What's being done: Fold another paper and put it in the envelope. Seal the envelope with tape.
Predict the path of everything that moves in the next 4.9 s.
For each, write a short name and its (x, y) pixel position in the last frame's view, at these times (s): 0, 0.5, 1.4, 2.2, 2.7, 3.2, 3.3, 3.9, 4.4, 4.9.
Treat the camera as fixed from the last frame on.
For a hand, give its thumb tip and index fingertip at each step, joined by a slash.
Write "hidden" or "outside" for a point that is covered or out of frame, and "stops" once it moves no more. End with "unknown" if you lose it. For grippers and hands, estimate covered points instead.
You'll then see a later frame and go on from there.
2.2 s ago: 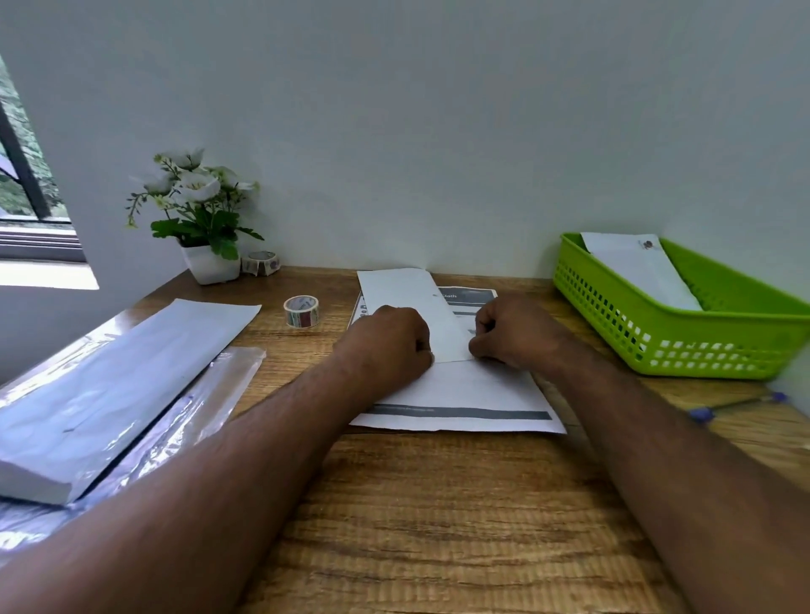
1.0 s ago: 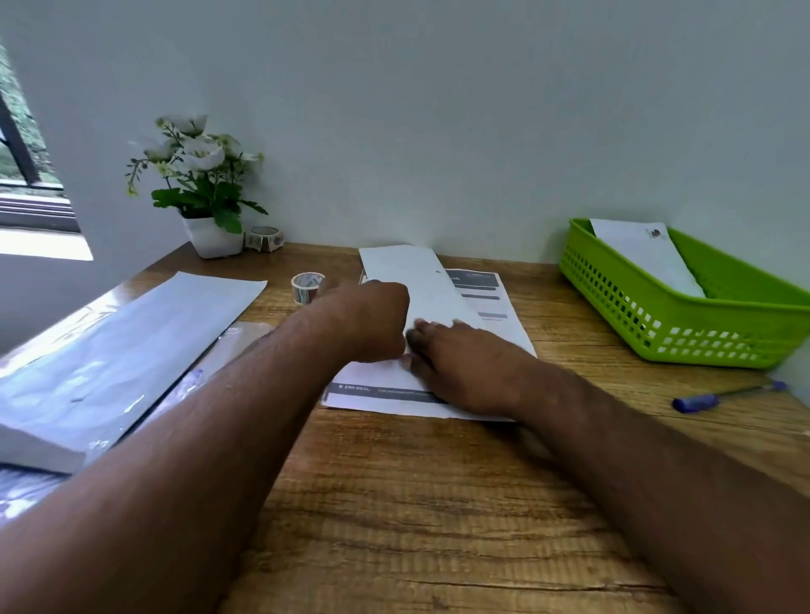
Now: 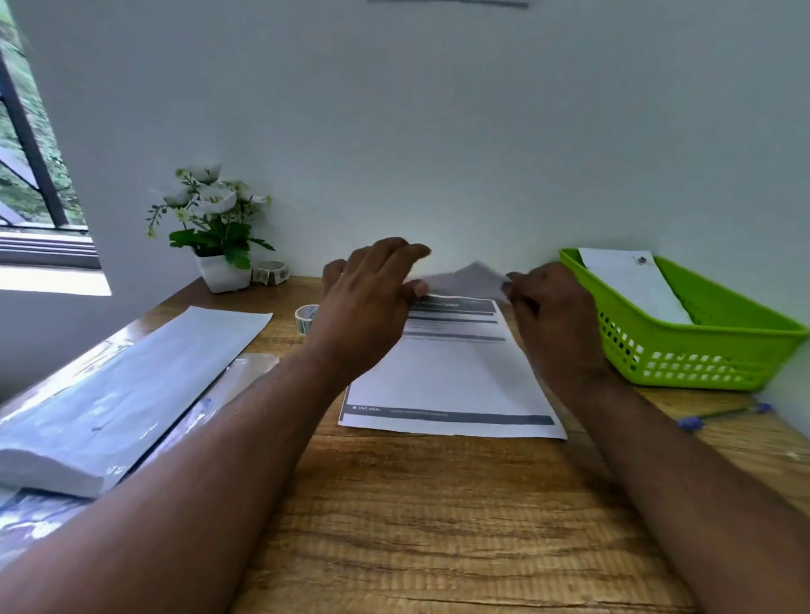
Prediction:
white envelope with handwriting: (458, 282) (448, 263) (441, 360) (462, 362) (476, 358) stops
roll of stamp-patterned tape: (308, 319) (308, 319) (308, 319) (313, 316) (375, 295) (399, 305) stops
left hand: (417, 280)/(423, 248) (368, 235)/(332, 188) (424, 370)/(416, 332) (329, 330)/(310, 295) (392, 325)/(365, 223) (421, 332)/(387, 218) (419, 329)/(380, 216) (412, 311)/(391, 226) (413, 317)/(412, 234) (414, 322)/(405, 227)
right hand: (509, 287)/(509, 289) (546, 296)/(542, 290) (461, 363)/(468, 328) (473, 364)/(460, 337) (416, 307)/(410, 316) (421, 307)/(417, 298) (421, 307)/(420, 299) (408, 309)/(410, 282) (417, 304)/(418, 295) (428, 296)/(424, 291)

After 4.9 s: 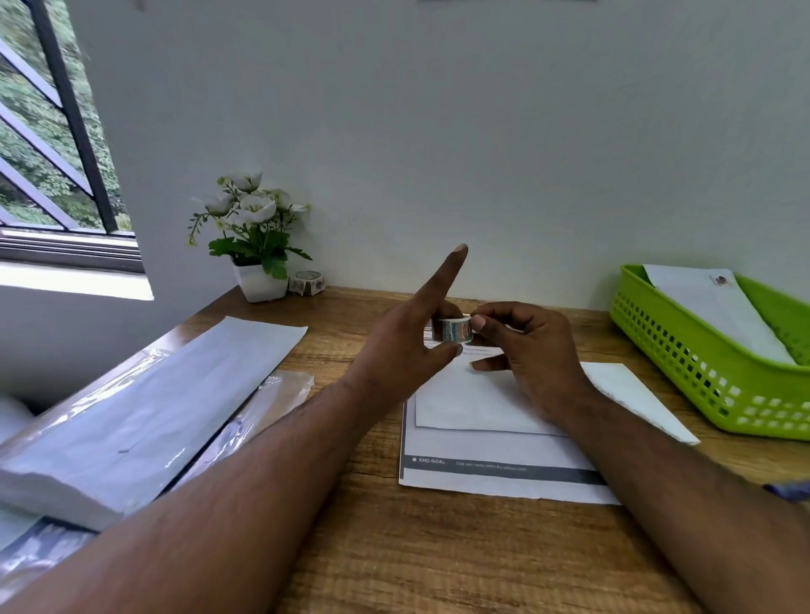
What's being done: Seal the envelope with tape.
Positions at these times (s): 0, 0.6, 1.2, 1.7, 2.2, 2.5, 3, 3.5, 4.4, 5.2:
roll of stamp-patterned tape: (452, 329) (444, 327) (395, 315) hidden hidden hidden (357, 334) stops
small piece of stamp-patterned tape: hidden (458, 322) (462, 321) (453, 330) (433, 377) (433, 377) (432, 379) (447, 320) (457, 330) (463, 326)
left hand: (462, 345)/(458, 240) (467, 345)/(449, 238) (397, 317)/(404, 256) (408, 283)/(400, 291) (428, 338)/(425, 344) (413, 344)/(418, 338) (440, 365)/(428, 366) (443, 312)/(441, 324) (455, 320)/(446, 345) (452, 345)/(450, 343)
right hand: (478, 317)/(474, 310) (474, 312)/(473, 313) (474, 315)/(474, 317) (462, 328)/(465, 330) (458, 339)/(458, 334) (457, 348)/(458, 343) (453, 355)/(452, 350) (447, 341)/(456, 325) (470, 319)/(463, 325) (466, 308)/(469, 294)

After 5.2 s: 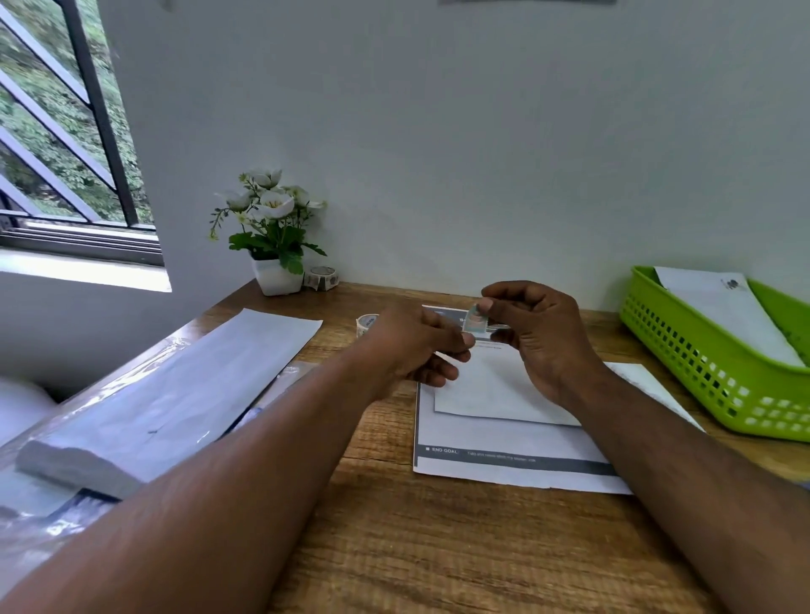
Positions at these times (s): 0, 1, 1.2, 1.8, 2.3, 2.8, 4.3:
small piece of stamp-patterned tape: (476, 322) (451, 354) stops
left hand: (465, 340)/(462, 339) (451, 379)/(445, 347) (451, 377)/(450, 348) (449, 373)/(452, 350) (449, 376)/(447, 366) (447, 351)/(450, 357) (438, 351)/(440, 344)
right hand: (480, 305)/(483, 291) (455, 348)/(466, 332) (457, 352)/(463, 339) (455, 350)/(468, 343) (459, 350)/(463, 342) (455, 358)/(457, 363) (456, 360)/(461, 350)

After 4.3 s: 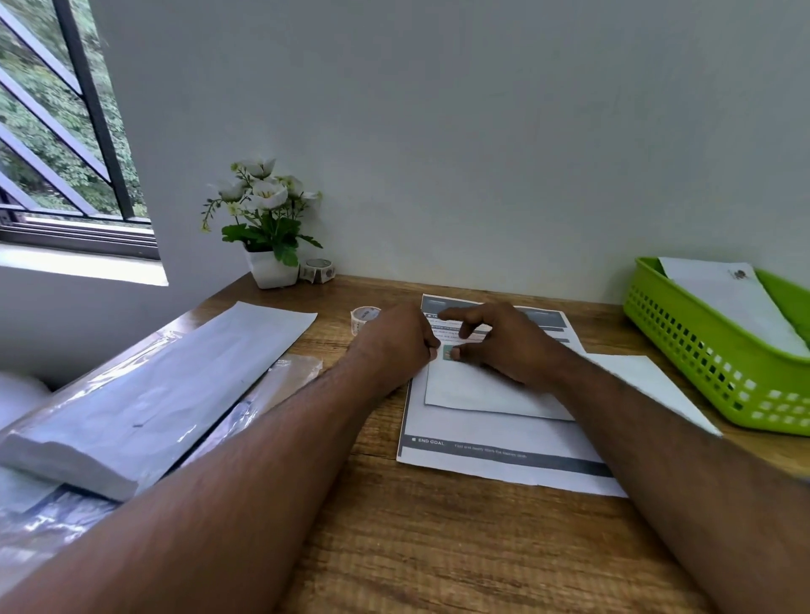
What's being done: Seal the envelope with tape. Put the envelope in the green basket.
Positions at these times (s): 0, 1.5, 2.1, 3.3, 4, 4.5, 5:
white envelope with handwriting: (554, 385) (537, 374) (678, 171) (744, 311) stops
small piece of stamp-patterned tape: (449, 352) (461, 339) (661, 27) (783, 258) (759, 266) (743, 272) (743, 272)
printed paper sheet with gray bands: (496, 430) (496, 430) (496, 430) (496, 430) (496, 430) (507, 392) (523, 432)
left hand: (434, 344)/(436, 337) (481, 364)/(449, 337) (614, 150)/(618, 161) (741, 286)/(761, 290) (694, 237)/(632, 189) (456, 359)/(459, 340) (441, 336)/(429, 335)
right hand: (453, 353)/(458, 343) (555, 343)/(578, 343) (765, 122)/(769, 171) (729, 319)/(747, 318) (711, 287)/(738, 267) (462, 346)/(470, 328) (541, 325)/(532, 323)

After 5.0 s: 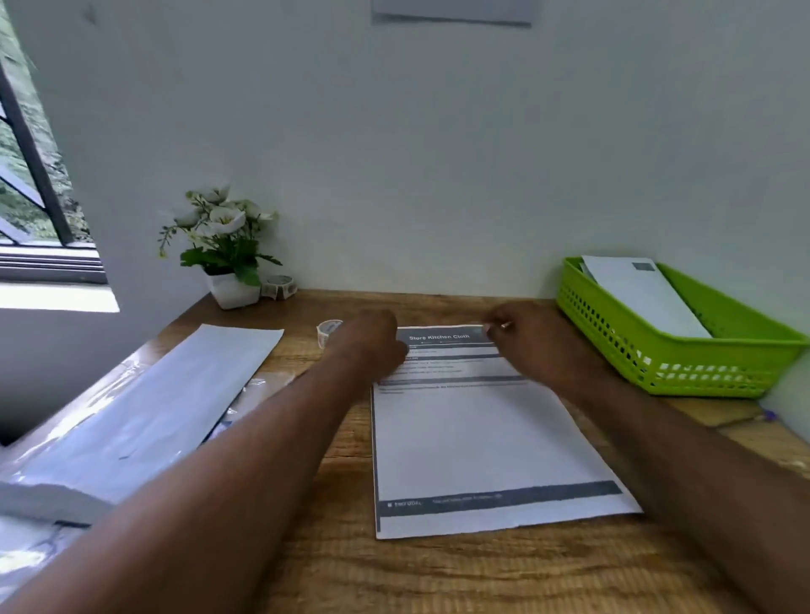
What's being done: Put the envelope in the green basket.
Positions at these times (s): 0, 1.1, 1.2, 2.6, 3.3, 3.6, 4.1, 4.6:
printed paper sheet with gray bands: (475, 420) (464, 403) (467, 406) (458, 406) (456, 377) (453, 377) (461, 378) (462, 377)
left hand: (402, 342)/(390, 342) (376, 336)/(399, 337) (380, 337)/(394, 343) (432, 351)/(423, 305) (423, 331)/(437, 322) (409, 328)/(417, 319) (450, 364)/(450, 341) (441, 350)/(439, 332)
right hand: (486, 326)/(479, 325) (497, 352)/(494, 341) (488, 361)/(498, 357) (489, 362)/(488, 312) (495, 350)/(479, 326) (503, 344)/(474, 333) (480, 359)/(472, 341) (489, 348)/(487, 331)

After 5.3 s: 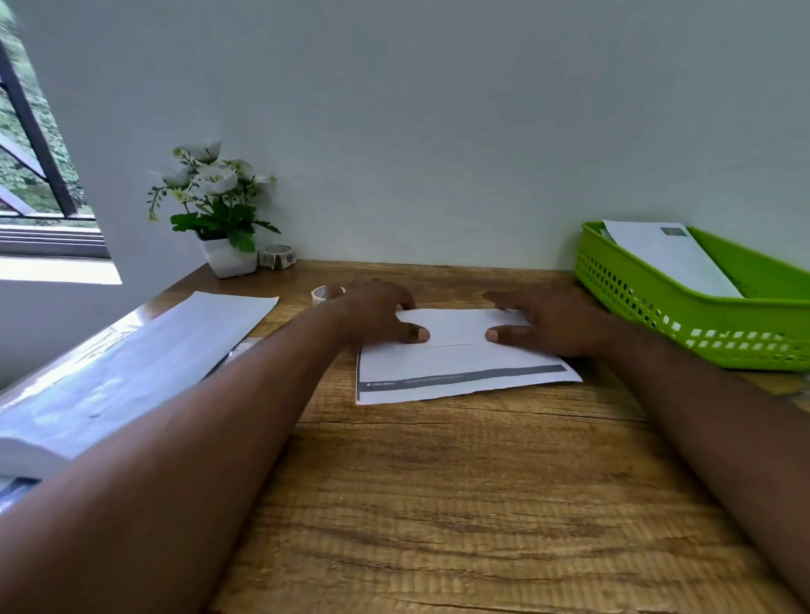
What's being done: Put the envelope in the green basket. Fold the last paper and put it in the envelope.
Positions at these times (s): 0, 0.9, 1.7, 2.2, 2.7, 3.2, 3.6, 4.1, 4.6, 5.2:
printed paper sheet with gray bands: (458, 351) (452, 325) (453, 321) (424, 323) (407, 319) (423, 296) stops
plain white envelope: (137, 373) (137, 373) (137, 373) (130, 376) (275, 136) (354, 200) (372, 218) (362, 233) (328, 224) (292, 226)
left hand: (427, 331)/(415, 307) (437, 327)/(431, 306) (424, 320)/(395, 316) (275, 331)/(257, 315) (273, 146)/(281, 108) (248, 169)/(230, 164) (398, 233)/(404, 230) (391, 235)/(405, 232) (355, 184)/(434, 224) (332, 187)/(362, 208)
right hand: (485, 331)/(484, 292) (466, 304)/(457, 302) (487, 322)/(493, 305) (431, 343)/(425, 315) (438, 314)/(434, 283) (446, 270)/(442, 254) (453, 290)/(447, 301) (464, 276)/(450, 277) (428, 296)/(432, 297) (505, 253)/(490, 254)

